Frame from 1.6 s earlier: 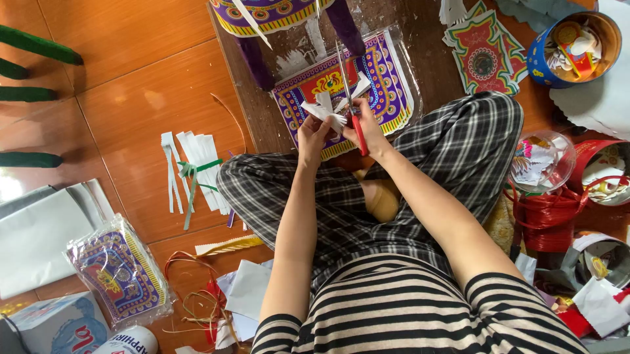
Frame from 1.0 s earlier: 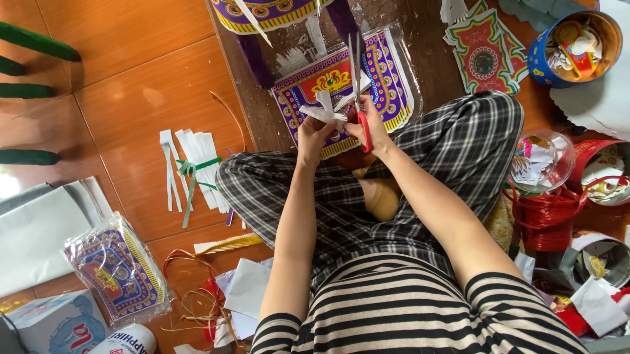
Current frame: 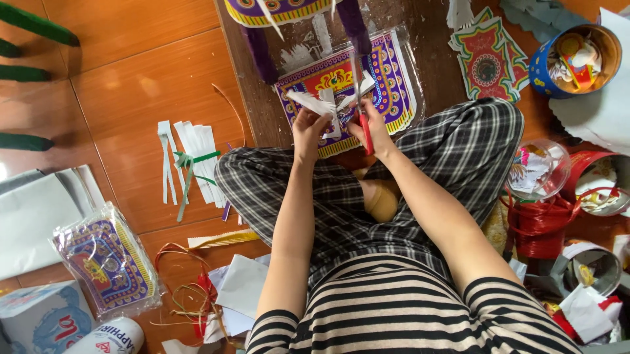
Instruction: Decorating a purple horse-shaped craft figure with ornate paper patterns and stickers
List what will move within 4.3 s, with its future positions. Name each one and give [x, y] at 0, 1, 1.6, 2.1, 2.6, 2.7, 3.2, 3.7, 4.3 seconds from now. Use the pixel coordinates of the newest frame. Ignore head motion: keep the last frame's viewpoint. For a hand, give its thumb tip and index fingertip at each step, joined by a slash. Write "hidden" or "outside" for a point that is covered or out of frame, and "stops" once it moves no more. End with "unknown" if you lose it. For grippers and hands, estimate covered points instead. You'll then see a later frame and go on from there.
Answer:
red-handled scissors: [360, 110] [342, 133] [343, 133] [340, 129] [363, 107] stops
white fringed paper cutout: [313, 104] [319, 101] [319, 101] [316, 102] [330, 107] [331, 109] [326, 111] [327, 112] [315, 111]
left hand: [330, 115]/[322, 110] [326, 115]/[318, 109] [323, 112]/[318, 113] [324, 113]/[319, 113] [339, 121]/[332, 120] [341, 122]/[336, 121] [339, 116]/[335, 122] [338, 116]/[335, 120] [332, 112]/[328, 118]
right hand: [345, 126]/[349, 107] [341, 145]/[338, 128] [343, 145]/[340, 132] [342, 145]/[338, 129] [338, 123]/[345, 105] [341, 124]/[346, 105] [340, 125]/[345, 100] [343, 127]/[347, 101] [346, 121]/[353, 96]

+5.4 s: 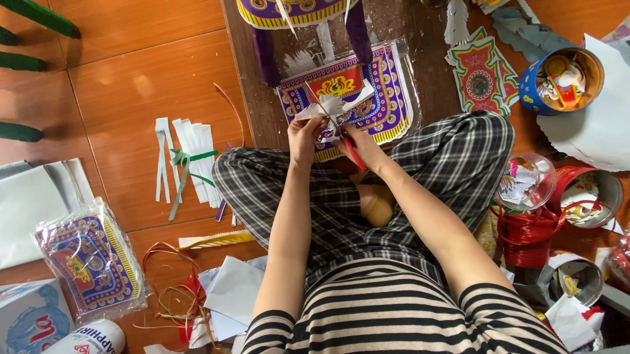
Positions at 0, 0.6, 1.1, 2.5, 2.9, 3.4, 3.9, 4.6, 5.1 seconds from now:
red-handled scissors: [340, 133] [343, 134] [345, 135] [346, 135] [349, 137] [408, 87] [430, 75] [420, 70] [420, 70]
white fringed paper cutout: [321, 109] [323, 109] [325, 112] [338, 116] [338, 115] [316, 105] [319, 124] [337, 121] [341, 125]
left hand: [319, 118]/[316, 114] [322, 115]/[320, 116] [321, 116]/[318, 117] [321, 116]/[318, 121] [323, 115]/[321, 119] [306, 111]/[304, 114] [305, 112]/[307, 111] [346, 135]/[345, 116] [348, 140]/[347, 122]
right hand: [336, 145]/[337, 132] [340, 151]/[337, 134] [347, 152]/[343, 141] [345, 150]/[342, 140] [346, 148]/[346, 140] [411, 108]/[411, 81] [427, 86]/[438, 65] [342, 124]/[344, 121] [344, 125]/[346, 123]

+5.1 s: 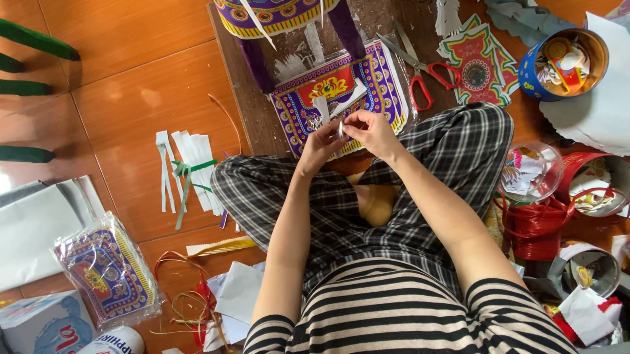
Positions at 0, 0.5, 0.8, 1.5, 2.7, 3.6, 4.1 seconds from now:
white fringed paper cutout: [340, 129] [341, 137] [341, 142] [324, 123] [435, 16] stops
stack of ornate purple paper sheets: [339, 100] [339, 100] [339, 100] [339, 100] [325, 108] [332, 108] [343, 106]
clear plastic bag: [345, 98] [345, 98] [345, 98] [345, 98] [329, 105] stops
white paper offcut strips: [337, 106] [337, 106] [337, 106] [337, 106] [337, 106] [324, 115] [334, 116]
left hand: [347, 143]/[345, 126] [340, 135]/[343, 127] [347, 138]/[342, 141] [339, 131]/[338, 132] [289, 134]/[279, 133] [295, 133]/[290, 130] [294, 130]/[292, 128]
right hand: [341, 130]/[343, 128] [347, 129]/[345, 129] [350, 125]/[348, 125] [342, 131]/[343, 126] [382, 100]/[388, 91] [371, 103]/[379, 97] [386, 106]/[387, 94]

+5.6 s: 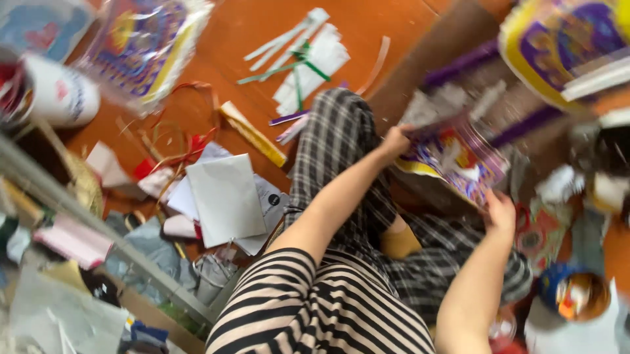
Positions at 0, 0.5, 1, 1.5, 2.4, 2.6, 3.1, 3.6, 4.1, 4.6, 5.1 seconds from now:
stack of ornate purple paper sheets: [455, 162] [449, 153] [456, 154] [510, 164] [566, 220] [562, 218] [549, 209] [561, 225] [566, 258] [563, 263] [534, 261]
clear plastic bag: hidden [453, 141] [454, 143] [451, 151] [456, 155] [457, 154] [461, 152] [466, 151] [461, 152] [466, 153] [472, 151]
white paper offcut strips: [457, 159] [452, 154] [460, 150] [516, 165] [571, 224] [564, 225] [549, 218] [564, 228] [568, 265] [556, 261] [531, 256]
left hand: [406, 144]/[423, 130] [419, 143]/[425, 130] [408, 136]/[417, 120] [452, 99]/[458, 103] [419, 127]/[418, 123] [432, 135]/[431, 131] [441, 139]/[436, 141] [434, 124]/[438, 105] [515, 204]/[509, 194] [505, 188]/[498, 187] [490, 183]/[500, 178]
right hand: [488, 188]/[485, 186] [486, 178]/[494, 177] [491, 186]/[497, 180] [524, 202]/[530, 196] [544, 264]/[538, 251] [545, 265]/[533, 253] [530, 256]/[538, 249] [543, 265]/[548, 258] [553, 301]/[554, 296] [583, 313]/[581, 308] [574, 310]/[574, 301]

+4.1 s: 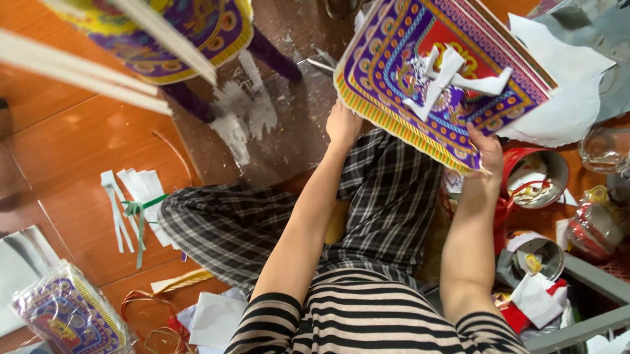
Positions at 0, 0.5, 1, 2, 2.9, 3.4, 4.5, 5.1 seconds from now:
stack of ornate purple paper sheets: [441, 85] [441, 95] [426, 117] [390, 90] [387, 113] [391, 110] [506, 76] [506, 76]
clear plastic bag: [290, 128] [291, 128] [286, 128] [270, 122] [268, 122] [269, 124] [288, 121] [292, 121]
white paper offcut strips: [453, 81] [443, 91] [426, 108] [367, 90] [322, 124] [323, 104] stops
left hand: [362, 108]/[352, 105] [340, 111]/[339, 114] [323, 129]/[324, 116] [317, 129]/[316, 110] [311, 130]/[312, 110] [307, 129]/[308, 111] [341, 137]/[337, 116] [348, 141]/[346, 119]
right hand: [468, 127]/[466, 121] [488, 116]/[485, 111] [482, 121]/[476, 112] [435, 84]/[429, 74] [439, 109]/[430, 103] [444, 116]/[434, 108] [381, 129]/[377, 122] [331, 109]/[326, 104]

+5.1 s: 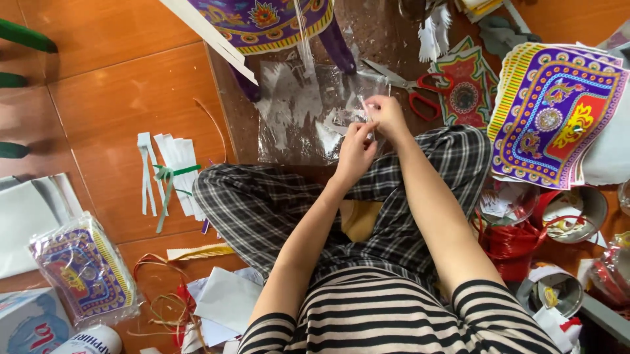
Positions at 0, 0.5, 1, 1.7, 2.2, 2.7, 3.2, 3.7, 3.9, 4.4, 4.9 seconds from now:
stack of ornate purple paper sheets: [555, 115] [555, 115] [555, 115] [585, 88] [588, 62] [330, 111] [331, 106] [326, 116] stops
clear plastic bag: [323, 114] [324, 107] [325, 101] [335, 102] stops
left hand: [376, 144]/[379, 121] [318, 149]/[314, 121] [324, 162]/[321, 133] [308, 144]/[304, 129] [284, 126]/[288, 118] [288, 122]/[278, 116] [296, 142]/[272, 109] [291, 128]/[271, 108] [290, 119]/[284, 126] [296, 125]/[295, 125] [301, 139]/[296, 138]
right hand: [364, 109]/[359, 103] [376, 74]/[395, 61] [385, 53]/[378, 40] [489, 74]/[537, 47] [563, 74]/[585, 47] [326, 165]/[311, 155] [332, 116]/[323, 99] [360, 94]/[359, 86] [389, 85]/[390, 84] [404, 50]/[407, 53] [449, 18]/[461, 9]

